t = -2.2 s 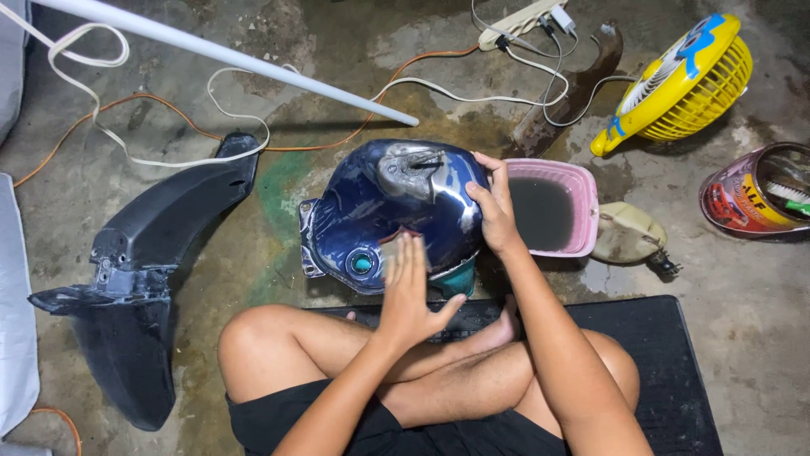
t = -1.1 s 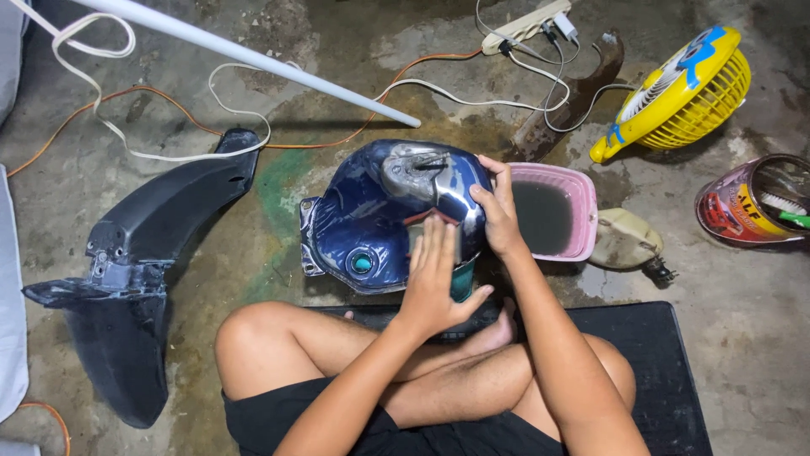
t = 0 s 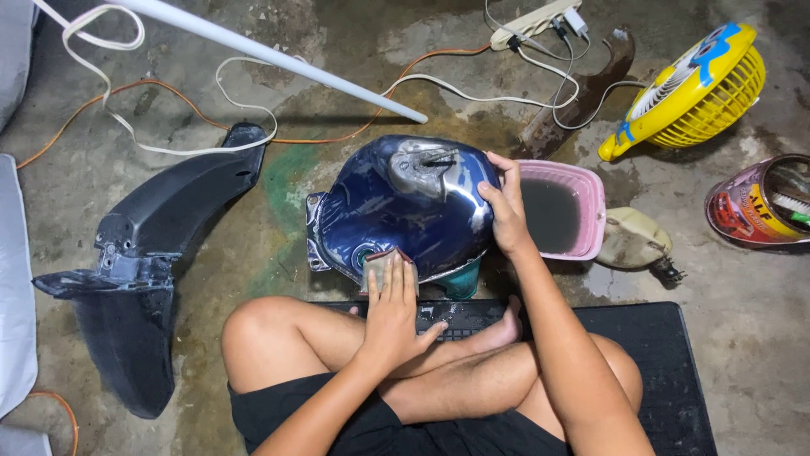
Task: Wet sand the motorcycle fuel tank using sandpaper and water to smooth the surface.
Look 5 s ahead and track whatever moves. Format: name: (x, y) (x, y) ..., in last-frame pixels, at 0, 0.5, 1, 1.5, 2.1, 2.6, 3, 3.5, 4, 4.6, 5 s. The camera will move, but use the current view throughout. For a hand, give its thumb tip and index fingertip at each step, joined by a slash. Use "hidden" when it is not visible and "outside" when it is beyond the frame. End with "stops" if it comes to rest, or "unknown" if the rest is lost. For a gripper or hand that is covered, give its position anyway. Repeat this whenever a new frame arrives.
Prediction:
folded piece of sandpaper: (386, 270) (382, 263) (384, 256) (378, 272) (382, 264) (381, 250) (384, 262) (377, 247) (375, 240) (370, 234) (372, 243)
left hand: (449, 328)/(409, 262) (456, 314)/(406, 254) (448, 306)/(404, 247) (437, 328)/(400, 265) (447, 318)/(405, 257) (443, 300)/(401, 243) (451, 314)/(406, 253) (438, 294)/(396, 237) (432, 289)/(394, 232) (442, 286)/(394, 227) (441, 296)/(397, 235)

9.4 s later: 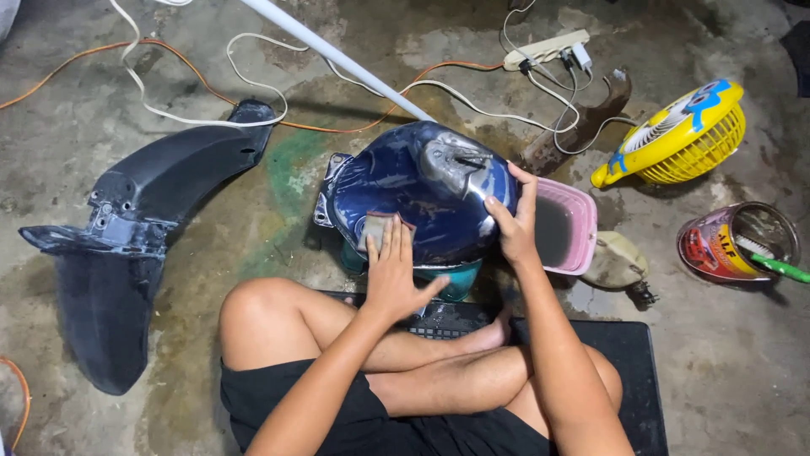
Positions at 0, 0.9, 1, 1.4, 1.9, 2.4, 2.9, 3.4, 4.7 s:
folded piece of sandpaper: (385, 232) (418, 240) (416, 229) (419, 233) (424, 228) (419, 232) (378, 254) (379, 247) (382, 219)
left hand: (451, 280)/(407, 226) (481, 299)/(438, 231) (473, 275)/(433, 219) (483, 281)/(435, 220) (486, 277)/(440, 216) (490, 297)/(442, 224) (438, 310)/(400, 248) (443, 294)/(401, 239) (446, 233)/(389, 206)

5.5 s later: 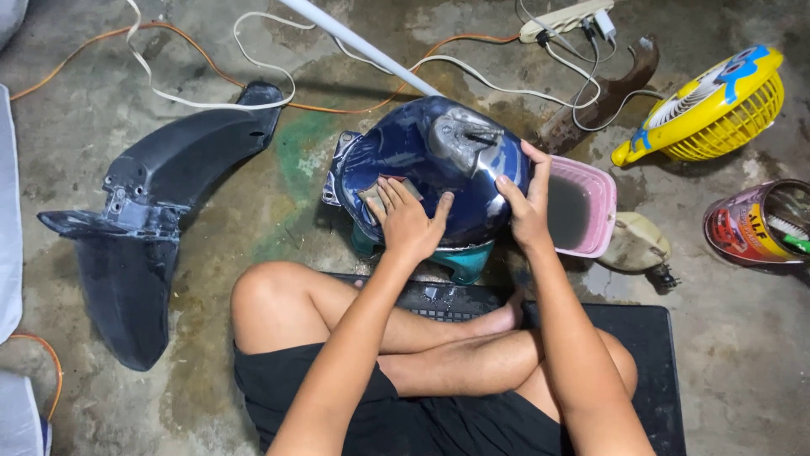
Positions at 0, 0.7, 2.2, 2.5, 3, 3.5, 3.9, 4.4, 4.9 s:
folded piece of sandpaper: (387, 198) (401, 211) (399, 208) (403, 212) (396, 208) (393, 201) (402, 216) (400, 238) (360, 198)
left hand: (451, 196)/(393, 181) (463, 216)/(410, 199) (468, 229)/(414, 199) (472, 239)/(419, 205) (464, 235)/(412, 201) (457, 217)/(403, 193) (466, 245)/(416, 209) (412, 253)/(412, 253) (373, 213)/(384, 205)
right hand: (498, 176)/(522, 143) (503, 180)/(526, 145) (501, 180)/(525, 146) (503, 179)/(526, 144) (502, 181)/(525, 146) (501, 178)/(523, 144) (497, 178)/(520, 143) (513, 164)/(536, 127) (509, 167)/(529, 134)

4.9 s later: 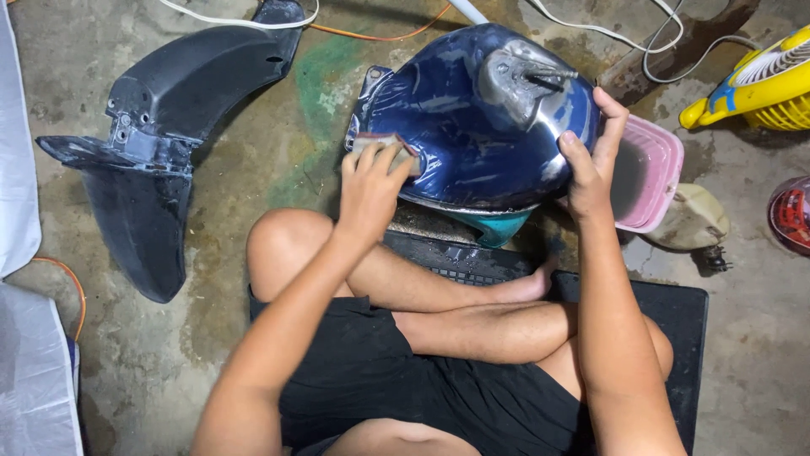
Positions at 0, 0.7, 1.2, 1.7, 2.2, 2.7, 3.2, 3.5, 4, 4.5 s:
dark blue motorcycle fuel tank: (473, 119) (485, 122) (486, 125) (485, 125) (490, 127) stops
folded piece of sandpaper: (385, 152) (405, 141) (404, 142) (418, 154) stops
left hand: (398, 170)/(411, 162) (423, 175)/(431, 167) (421, 167)/(426, 160) (433, 179)/(440, 178) (428, 164)/(434, 168) (423, 164)/(428, 166) (427, 170)/(430, 171) (428, 174)/(432, 174) stops
right hand: (567, 133)/(598, 92) (573, 134)/(607, 90) (575, 136)/(607, 91) (578, 137)/(609, 92) stops

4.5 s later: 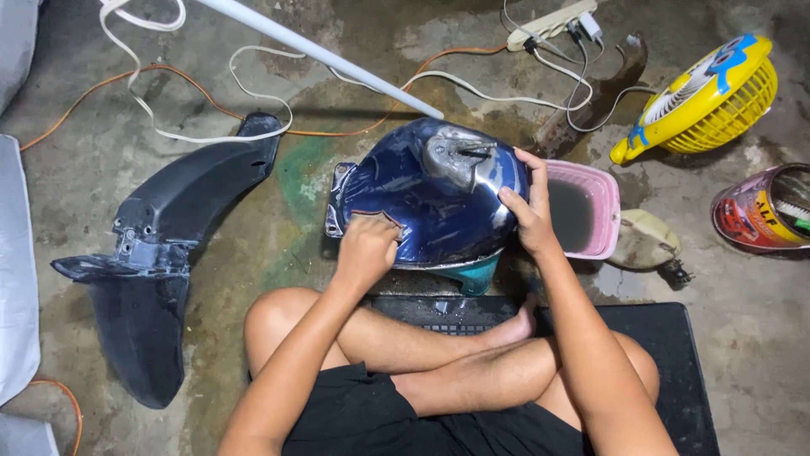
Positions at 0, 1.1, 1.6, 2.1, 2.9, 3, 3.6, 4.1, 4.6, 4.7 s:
folded piece of sandpaper: (377, 220) (358, 211) (358, 214) (366, 220) (374, 224) (361, 219) (373, 224) (376, 223) (377, 224) (363, 218)
left hand: (393, 239)/(398, 237) (375, 226)/(380, 220) (377, 230)/(383, 222) (382, 234)/(388, 231) (389, 242)/(395, 235) (377, 233)/(382, 227) (389, 241)/(395, 236) (391, 241)/(398, 239) (392, 242)/(401, 242) (379, 235)/(390, 234)

